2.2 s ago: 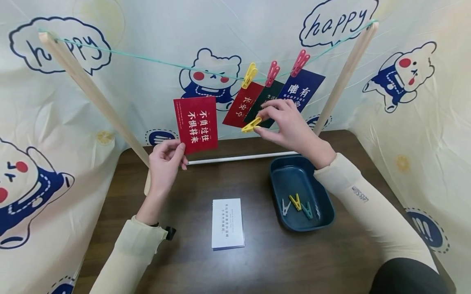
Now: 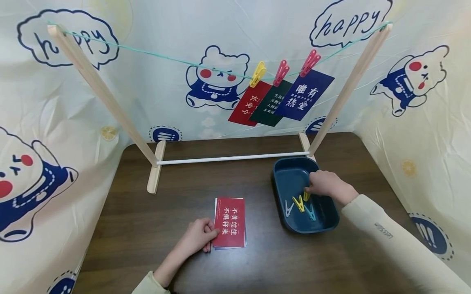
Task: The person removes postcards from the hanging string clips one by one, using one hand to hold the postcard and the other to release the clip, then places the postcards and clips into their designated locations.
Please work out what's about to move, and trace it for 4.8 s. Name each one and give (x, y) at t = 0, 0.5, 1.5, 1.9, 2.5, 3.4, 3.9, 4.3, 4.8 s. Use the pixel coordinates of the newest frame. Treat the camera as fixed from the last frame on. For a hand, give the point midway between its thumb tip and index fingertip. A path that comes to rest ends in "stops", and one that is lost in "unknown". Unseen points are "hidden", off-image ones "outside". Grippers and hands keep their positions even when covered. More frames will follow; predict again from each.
red postcard (不负过往 不惧将来): (230, 222) (230, 221) (236, 222) (246, 227) stops
left hand: (211, 233) (212, 235) (212, 234) (211, 224) (216, 186) (226, 116) (233, 112) (233, 114) (229, 114)
right hand: (303, 191) (299, 195) (299, 194) (298, 181) (292, 150) (259, 72) (257, 65) (255, 69) (258, 72)

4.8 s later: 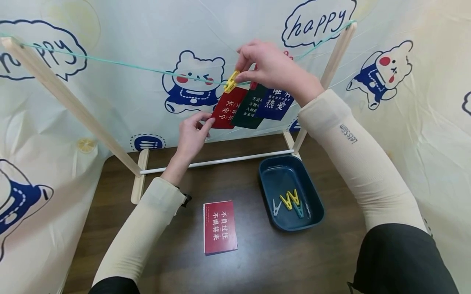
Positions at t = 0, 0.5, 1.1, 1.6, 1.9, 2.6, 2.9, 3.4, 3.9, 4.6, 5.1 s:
red postcard (多喜乐 长安宁): (229, 108) (228, 106) (223, 107) (212, 116) (212, 125) (216, 151) (216, 166) (216, 193) (219, 218) (219, 224) (219, 225)
yellow clothespin: (232, 82) (233, 73) (235, 70) (247, 93) (254, 109) (269, 148) (274, 164) (278, 188) (285, 207) (288, 215) (285, 217)
left hand: (208, 117) (206, 117) (200, 119) (188, 128) (188, 139) (193, 163) (196, 180) (198, 206) (201, 230) (201, 237) (201, 239)
right hand: (232, 75) (234, 67) (239, 65) (249, 89) (255, 107) (267, 149) (270, 164) (271, 185) (276, 204) (279, 212) (276, 210)

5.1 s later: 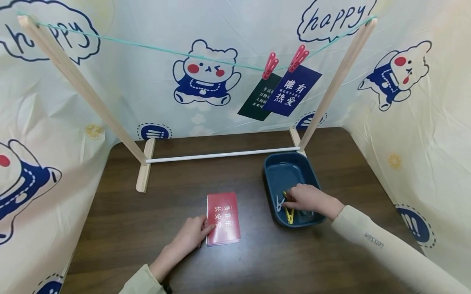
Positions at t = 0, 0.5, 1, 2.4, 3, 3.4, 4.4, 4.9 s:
red postcard (多喜乐 长安宁): (223, 218) (227, 219) (241, 227) stops
dark green postcard: (260, 97) (260, 97) (260, 97) (260, 97) (265, 100) (264, 101) (259, 103) (255, 113)
pink clothespin: (269, 66) (269, 66) (269, 66) (269, 66) (269, 70) (270, 70) (272, 59) (273, 52)
left hand: (205, 230) (205, 230) (209, 200) (234, 114) (241, 110) (240, 110) (233, 113) (230, 123)
right hand: (280, 207) (278, 199) (277, 174) (268, 55) (264, 61) (266, 64) (271, 53) (275, 47)

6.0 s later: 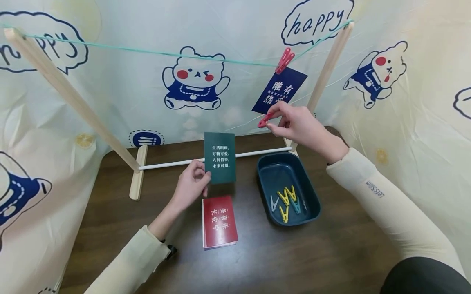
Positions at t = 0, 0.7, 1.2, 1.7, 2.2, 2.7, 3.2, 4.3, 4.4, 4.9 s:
dark green postcard: (220, 158) (217, 192) (217, 211) (218, 217) (218, 220) (219, 221) stops
pink clothespin: (267, 119) (272, 156) (275, 176) (275, 184) stops
left hand: (202, 173) (199, 204) (198, 221) (199, 230) (199, 234) (198, 236) (200, 220) (237, 147) (241, 138) (245, 105)
right hand: (262, 122) (265, 159) (267, 179) (268, 183) (268, 182) (272, 181) (279, 172) (294, 90) (294, 78) (285, 48)

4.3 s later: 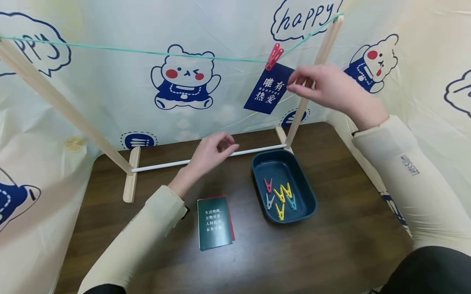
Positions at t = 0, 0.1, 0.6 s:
left hand: (229, 146) (233, 137) (235, 103)
right hand: (284, 87) (283, 75) (273, 44)

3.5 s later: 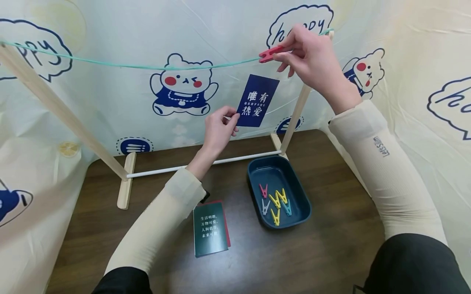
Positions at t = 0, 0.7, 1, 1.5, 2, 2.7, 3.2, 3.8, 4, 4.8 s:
navy blue postcard: (257, 100) (248, 112) (246, 120) (242, 126) (227, 137) (217, 173) (210, 195) (207, 216) (208, 218) (209, 224)
pink clothespin: (270, 54) (276, 70) (277, 74) (280, 73) (276, 101) (274, 140) (270, 159) (270, 177) (270, 179) (273, 184)
left hand: (233, 114) (225, 127) (222, 135) (217, 141) (206, 152) (199, 188) (192, 209) (189, 229) (189, 230) (189, 235)
right hand: (273, 51) (278, 69) (281, 76) (284, 78) (276, 104) (268, 142) (262, 163) (261, 180) stops

